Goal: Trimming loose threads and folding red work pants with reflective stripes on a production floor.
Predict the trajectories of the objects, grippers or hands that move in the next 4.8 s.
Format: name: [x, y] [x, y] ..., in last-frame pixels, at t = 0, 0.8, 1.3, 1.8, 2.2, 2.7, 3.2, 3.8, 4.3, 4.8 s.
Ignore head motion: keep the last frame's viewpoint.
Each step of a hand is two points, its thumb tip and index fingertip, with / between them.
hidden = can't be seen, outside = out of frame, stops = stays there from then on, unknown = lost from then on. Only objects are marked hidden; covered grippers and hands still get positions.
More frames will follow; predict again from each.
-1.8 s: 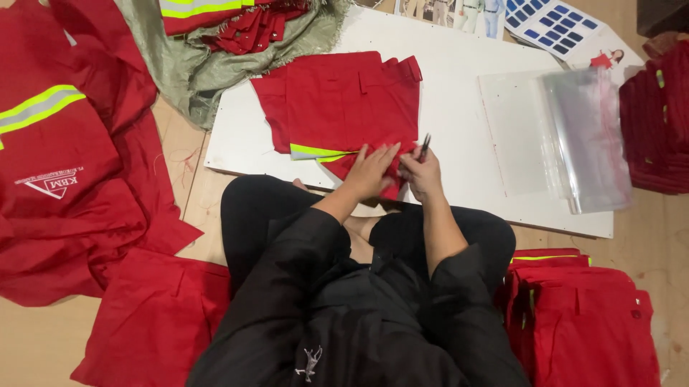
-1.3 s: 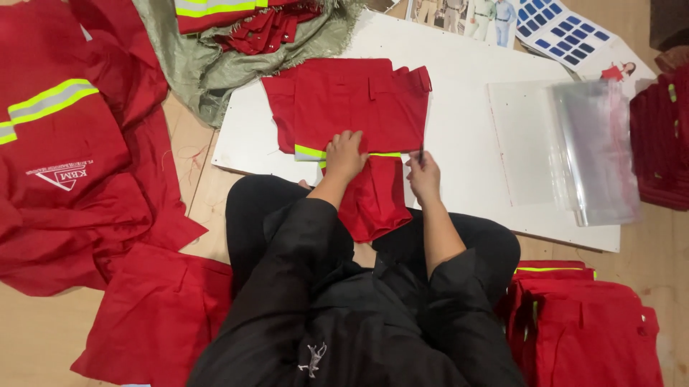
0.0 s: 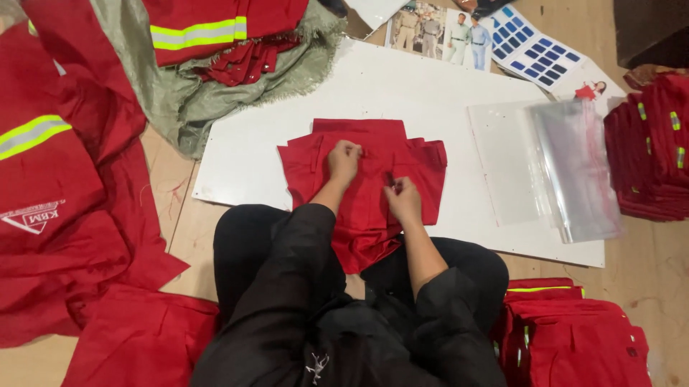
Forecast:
red and black thread snips: [391, 181] [377, 163] [378, 162] [380, 161] [380, 162] [383, 163] [385, 167] [377, 163] [377, 163] [395, 158]
left hand: [358, 148]/[358, 151] [369, 167]/[367, 150] [367, 168]/[362, 148] [367, 168]/[364, 149] [366, 168]/[364, 151] [350, 152]/[346, 140] [374, 161]/[373, 148] [365, 154]/[365, 155] [367, 157]/[366, 157] [318, 137]/[312, 138]
right hand: [385, 191]/[393, 185] [378, 174]/[385, 161] [380, 173]/[386, 164] [381, 172]/[387, 164] [382, 172]/[387, 166] [383, 172]/[390, 167] [385, 178]/[392, 174] [380, 175]/[386, 166] [380, 174]/[385, 164] [390, 161]/[400, 163]

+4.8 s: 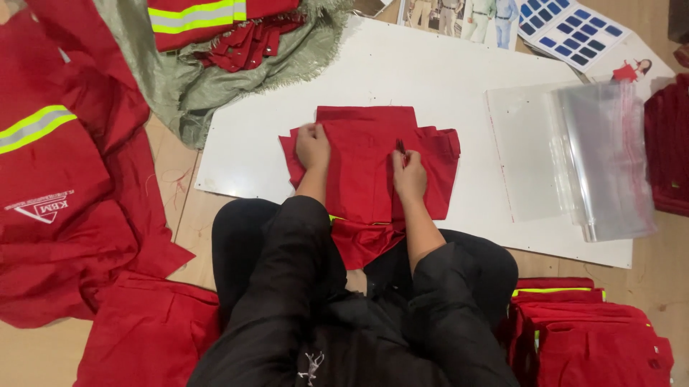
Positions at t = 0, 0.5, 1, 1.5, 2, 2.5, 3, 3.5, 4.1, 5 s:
red work pants with reflective stripes: [366, 177] [371, 167] [369, 171] [368, 172] [367, 171] [374, 183] [372, 186] [372, 198] stops
red and black thread snips: [401, 149] [418, 151] [441, 151] [537, 177] [473, 153] [435, 151] [446, 145] [452, 148] [438, 145] [398, 147]
left hand: [321, 127]/[316, 129] [350, 140]/[349, 129] [350, 143]/[349, 130] [345, 145]/[353, 143] [347, 148]/[345, 132] [361, 167]/[363, 163] [401, 247]/[380, 240] [394, 161]/[393, 158] [384, 142]/[387, 147] [380, 138]/[383, 142]
right hand: [394, 152]/[406, 154] [403, 148]/[411, 141] [428, 145]/[421, 153] [520, 170]/[541, 164] [454, 159]/[457, 155] [430, 153]/[428, 150] [429, 150]/[452, 152] [435, 156]/[444, 153] [425, 157]/[429, 153] [398, 154]/[408, 148]

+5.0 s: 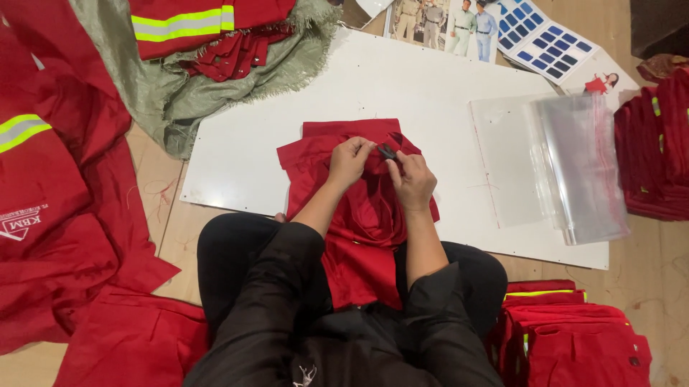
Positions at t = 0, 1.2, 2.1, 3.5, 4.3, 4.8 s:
red work pants with reflective stripes: [361, 202] [360, 199] [366, 201] [366, 184] [392, 176] [393, 182]
red and black thread snips: [389, 154] [418, 157] [449, 163] [386, 190] [467, 178] [511, 202]
left hand: [370, 145]/[373, 148] [339, 145]/[339, 137] [360, 166]/[360, 141] [178, 153]/[178, 151] [334, 179]/[325, 172] [343, 188]/[339, 189]
right hand: [388, 161]/[398, 154] [410, 158]/[409, 157] [431, 162]/[435, 159] [369, 201]/[376, 183] [457, 188]/[454, 182] [413, 201]/[419, 176]

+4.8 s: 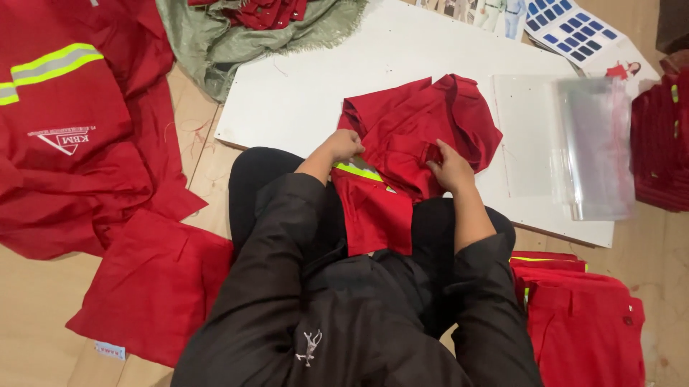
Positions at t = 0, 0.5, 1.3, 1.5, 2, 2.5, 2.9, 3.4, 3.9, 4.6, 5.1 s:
red work pants with reflective stripes: [411, 145] [439, 139] [428, 140] [427, 113] [429, 118] [400, 126] [401, 127] [402, 125] [382, 113] [370, 112] [362, 102]
red and black thread snips: [529, 178] [578, 206] [475, 151] [527, 153] [481, 156] [518, 164] [550, 172] [553, 169] [473, 150] [479, 154] [468, 147]
left hand: [362, 148]/[358, 149] [353, 134]/[350, 130] [353, 142]/[346, 133] [334, 92]/[325, 73] [357, 121]/[357, 87] [384, 187]/[390, 154] [397, 165]/[393, 152] [385, 148]/[390, 145] [328, 115]/[327, 108] [314, 108]/[314, 101] [313, 112]/[309, 120]
right hand: [429, 165]/[438, 141] [568, 199]/[583, 189] [468, 158]/[472, 154] [511, 145]/[524, 145] [471, 160]/[470, 154] [431, 174]/[423, 171] [536, 163]/[543, 161] [537, 163]/[543, 162] [452, 153]/[462, 153] [467, 161]/[472, 157] [456, 153]/[463, 149]

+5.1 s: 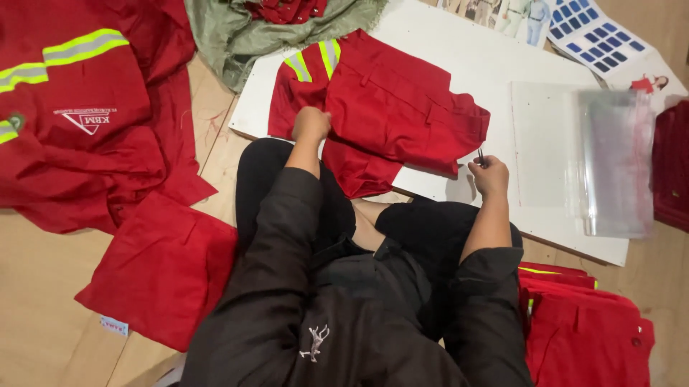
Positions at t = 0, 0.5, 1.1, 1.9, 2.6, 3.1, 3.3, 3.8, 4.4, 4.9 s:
red work pants with reflective stripes: [377, 108] [382, 112] [382, 112] [380, 116] [386, 127] [387, 125] [384, 127] [386, 121] [394, 122] [396, 118]
red and black thread snips: [481, 159] [495, 166] [474, 180] [480, 192] stops
left hand: [328, 115]/[324, 123] [239, 92]/[217, 112] [349, 132]/[341, 116] [389, 160]/[394, 160] [377, 146]/[365, 138] [384, 160]/[382, 159] [369, 127]/[357, 120] [412, 168]/[419, 167] [420, 192]/[431, 163] [376, 107]/[367, 102]
right hand: [468, 165]/[475, 162] [487, 172]/[485, 167] [473, 194]/[480, 183] [425, 158]/[424, 139] [429, 171]/[431, 165] [399, 184]/[410, 177] [433, 154]/[445, 168] [445, 160]/[450, 171] [423, 189]/[431, 191] [494, 149]/[491, 160]

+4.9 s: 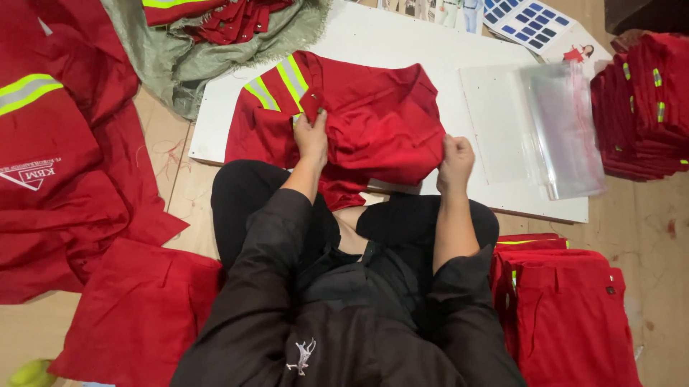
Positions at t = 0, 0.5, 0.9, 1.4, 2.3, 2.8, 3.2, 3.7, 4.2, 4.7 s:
red work pants with reflective stripes: [350, 120] [340, 122] [340, 121] [341, 121] [340, 122] [328, 124] [337, 124] [339, 127] stops
red and black thread snips: [442, 180] [442, 180] [442, 180] [442, 180] [436, 166] [434, 162] [482, 165] [502, 185] [498, 190] hidden
left hand: [327, 112]/[318, 109] [369, 152]/[365, 126] [365, 145]/[369, 128] [352, 131]/[346, 130] [363, 136]/[359, 129] [307, 112]/[295, 107] [316, 117]/[302, 111] [341, 124]/[337, 111] [354, 154]/[360, 145] [322, 116]/[320, 105]
right hand: [449, 135]/[448, 146] [389, 157]/[393, 154] [384, 166]/[387, 162] [387, 166]/[389, 163] [429, 137]/[438, 126] [439, 175]/[438, 167] [482, 169]/[479, 167] [501, 186]/[505, 177] [425, 138]/[411, 114] [462, 133]/[475, 134]

